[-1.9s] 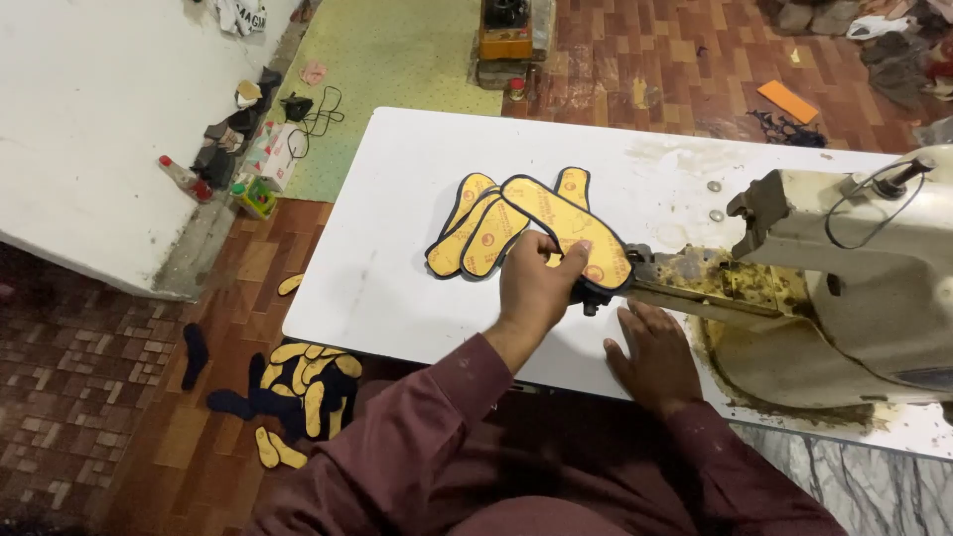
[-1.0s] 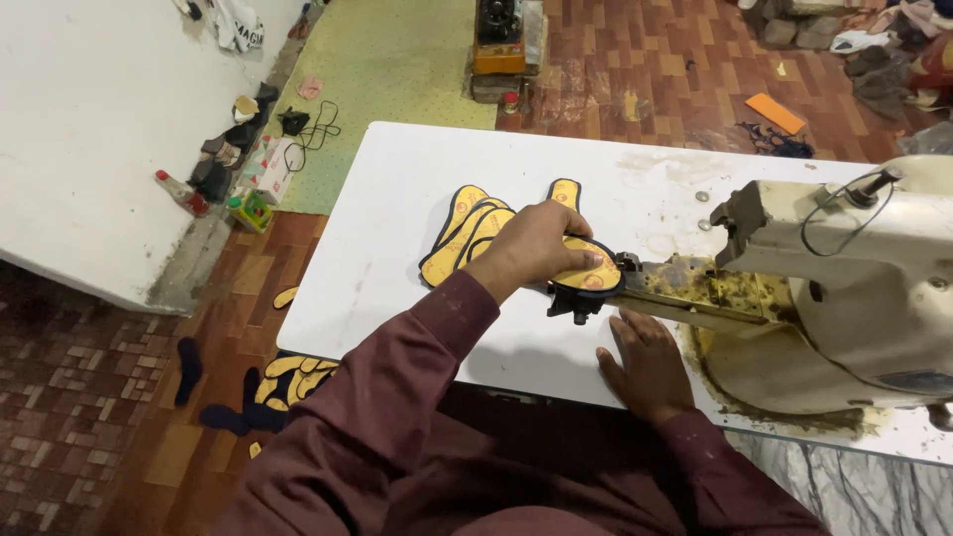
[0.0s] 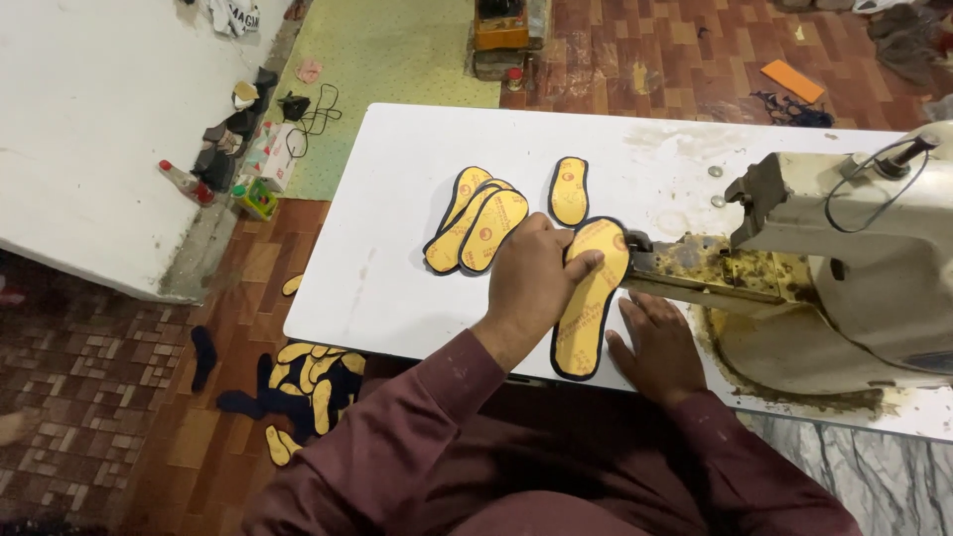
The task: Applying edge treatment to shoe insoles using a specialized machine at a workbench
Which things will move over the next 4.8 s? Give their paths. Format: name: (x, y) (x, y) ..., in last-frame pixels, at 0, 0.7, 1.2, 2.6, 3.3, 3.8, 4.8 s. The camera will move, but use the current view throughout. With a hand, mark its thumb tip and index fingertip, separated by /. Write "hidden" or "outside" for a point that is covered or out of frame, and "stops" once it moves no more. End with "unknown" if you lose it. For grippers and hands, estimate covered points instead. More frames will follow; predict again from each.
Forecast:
yellow insole with dark edging: (588, 298) (534, 214) (484, 239) hidden hidden hidden hidden
yellow insole with dark edging: (460, 234) (460, 234) (460, 234) (478, 247) (468, 253) (448, 241) (525, 300)
yellow insole with dark edging and round logo: (493, 229) (493, 229) (493, 229) (493, 229) (532, 300) (551, 303) hidden
yellow insole with dark edging: (459, 220) hidden hidden (464, 247) (448, 254) (447, 261) (439, 269)
yellow insole with dark edging: (465, 195) (465, 195) (465, 195) (460, 219) (441, 233) (431, 236) (431, 236)
left hand: (599, 259)/(571, 255) (512, 198)/(512, 183) (459, 195)/(520, 196) (496, 271)/(452, 220) (473, 281)/(459, 249) (448, 265)/(433, 240) (549, 353)/(491, 267)
right hand: (608, 334)/(622, 303) (608, 334)/(622, 300) (609, 332)/(622, 303) (597, 330)/(614, 297) (530, 317)/(545, 308) (552, 326)/(574, 315) (553, 312)/(557, 315)

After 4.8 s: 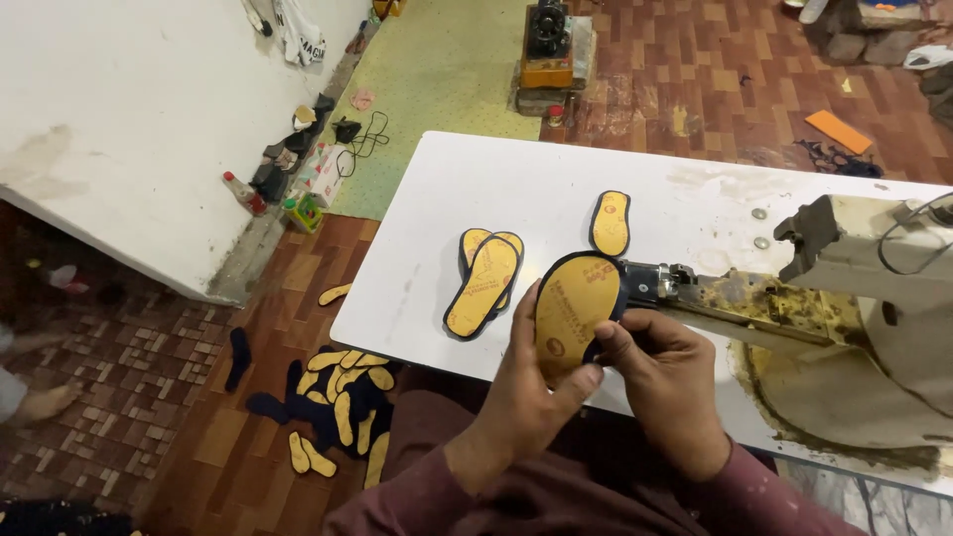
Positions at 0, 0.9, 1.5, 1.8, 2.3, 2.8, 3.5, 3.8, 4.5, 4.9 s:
yellow insole with dark edging: (573, 316) (551, 326) (604, 346) (617, 356) (620, 347) (631, 285) (654, 283) (652, 275) (639, 240) (607, 255)
left hand: (597, 367)/(542, 283) (564, 315)/(565, 291) (606, 346)/(607, 315) (618, 358)/(617, 325) (631, 367)/(609, 333) (632, 284)/(608, 258) (649, 283)/(615, 256) (653, 270)/(626, 268) (640, 242)/(613, 256) (633, 270)/(604, 281)
right hand: (600, 329)/(603, 333) (652, 356)/(660, 347) (659, 345)/(618, 354) (642, 370)/(608, 361) (647, 361)/(648, 381) (670, 349)/(670, 353) (638, 368)/(672, 330) stops

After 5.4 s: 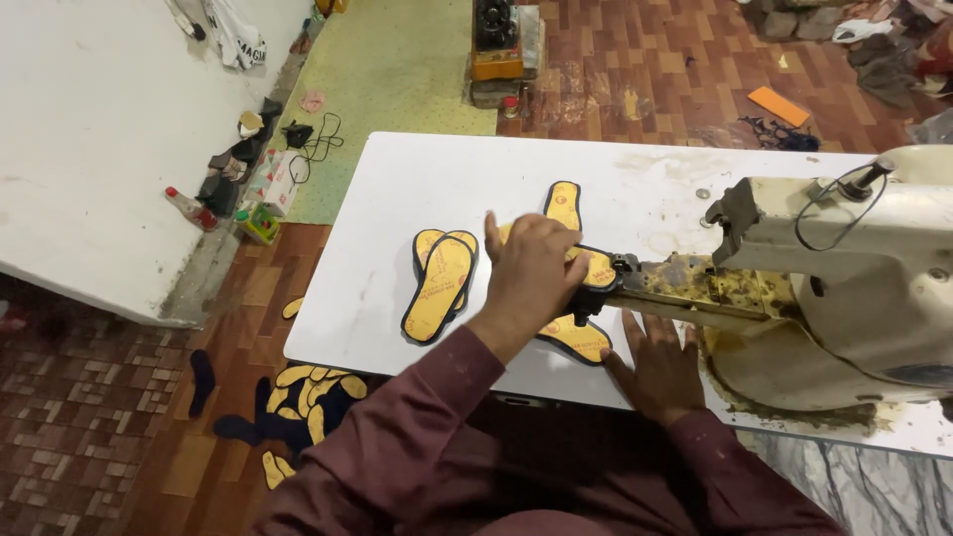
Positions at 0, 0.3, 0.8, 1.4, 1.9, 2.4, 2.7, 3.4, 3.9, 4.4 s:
yellow insole with dark edging: (554, 256) (550, 262) (566, 285) (591, 295) (584, 256) (549, 259) (547, 254) (551, 263) (572, 305) (599, 272)
left hand: (585, 255)/(579, 241) (592, 256)/(594, 252) (590, 262)/(581, 266) (591, 292)/(572, 257) (591, 254)/(572, 248) (570, 261)/(548, 272) (569, 260)/(475, 242) (592, 249)/(592, 239) (592, 266)/(571, 257) (588, 261)/(562, 252)

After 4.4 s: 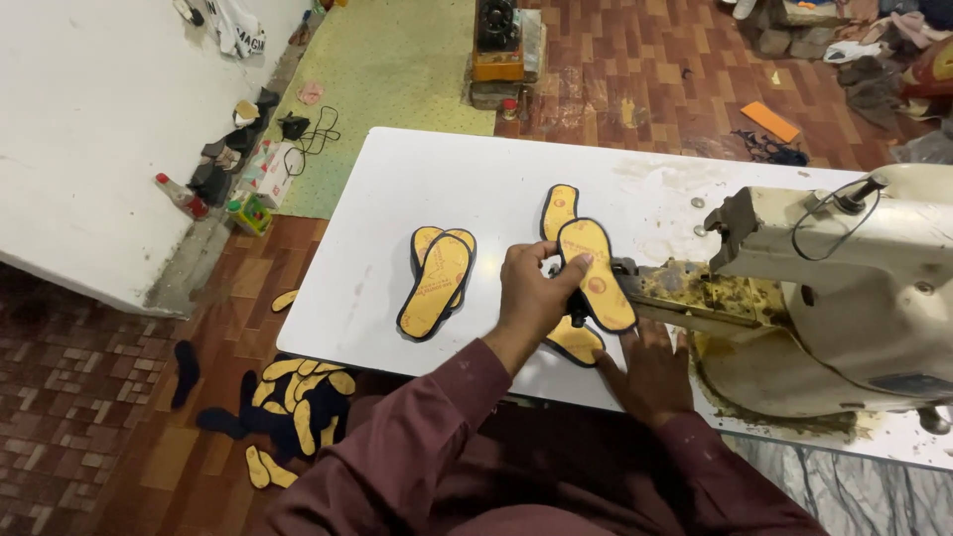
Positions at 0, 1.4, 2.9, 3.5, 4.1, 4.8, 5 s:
yellow insole with dark edging: (597, 275) (603, 422) hidden hidden hidden hidden hidden
yellow insole with dark edging and round logo: (567, 339) (567, 339) (572, 343) (624, 333) (613, 357) (572, 373) (577, 377)
left hand: (587, 264)/(561, 255) (588, 392)/(587, 372) (526, 391)/(521, 373) (555, 393)/(558, 385) (552, 390)/(562, 363) (563, 386)/(562, 366) (568, 389)/(567, 369)
right hand: (596, 353)/(623, 325) (633, 380)/(636, 370) (629, 315)/(626, 306) (634, 351)/(619, 345) (609, 392)/(601, 368) (624, 365)/(591, 395) (610, 380)/(565, 393)

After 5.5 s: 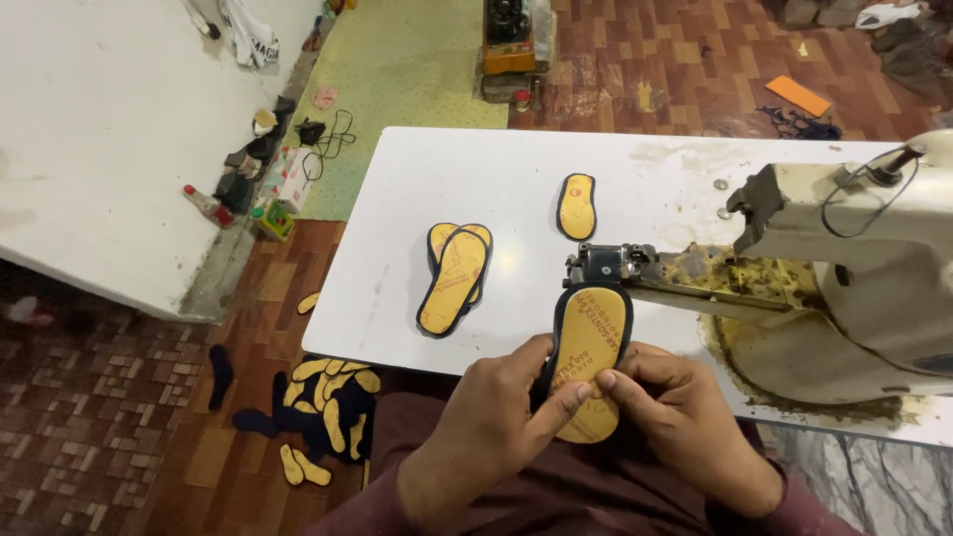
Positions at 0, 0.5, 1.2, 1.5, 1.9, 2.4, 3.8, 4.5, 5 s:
yellow insole with dark edging and round logo: (587, 365) (606, 273) (614, 267) (612, 255) (599, 236) (568, 228) (566, 257) (595, 298) (608, 274)
left hand: (586, 391)/(553, 380) (597, 274)/(582, 258) (605, 267)/(587, 244) (602, 254)/(585, 231) (597, 234)/(585, 240) (579, 239)/(558, 252) (599, 241)/(605, 227) (603, 264)/(580, 245) (604, 270)/(564, 237)
right hand: (604, 376)/(620, 409) (630, 344)/(639, 328) (632, 343)/(639, 325) (629, 342)/(639, 317) (618, 349)/(648, 307) stops

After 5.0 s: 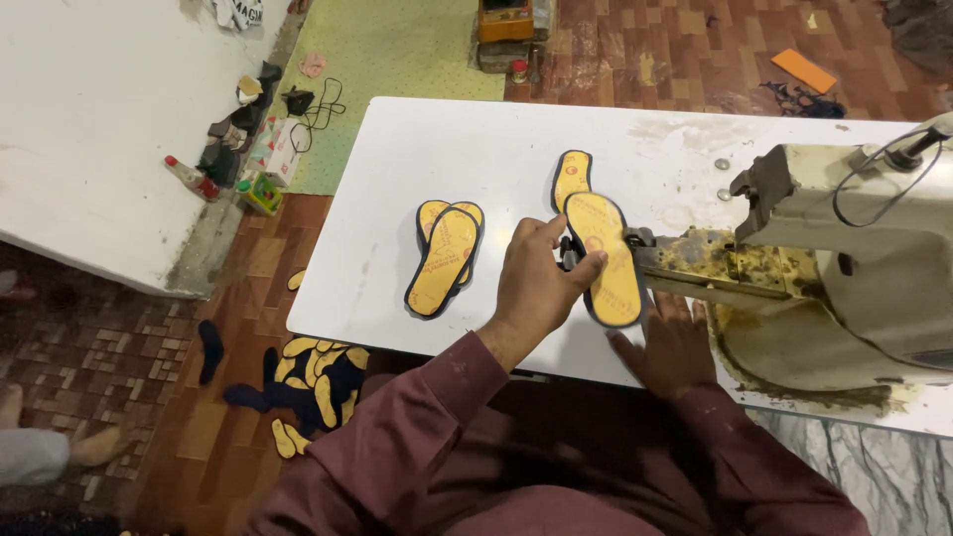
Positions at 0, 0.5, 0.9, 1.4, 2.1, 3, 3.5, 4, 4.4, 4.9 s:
yellow insole with dark edging and round logo: (603, 259) (599, 224) (581, 209) (561, 223) (563, 238) (609, 295) (607, 240) (530, 217) (319, 366) hidden
left hand: (599, 256)/(559, 219) (601, 230)/(582, 225) (591, 218)/(567, 227) (589, 235)/(566, 247) (610, 230)/(613, 226) (608, 260)/(585, 266) (603, 225)/(593, 225) (516, 206)/(521, 204) (308, 356)/(315, 338) (339, 290)/(318, 255)

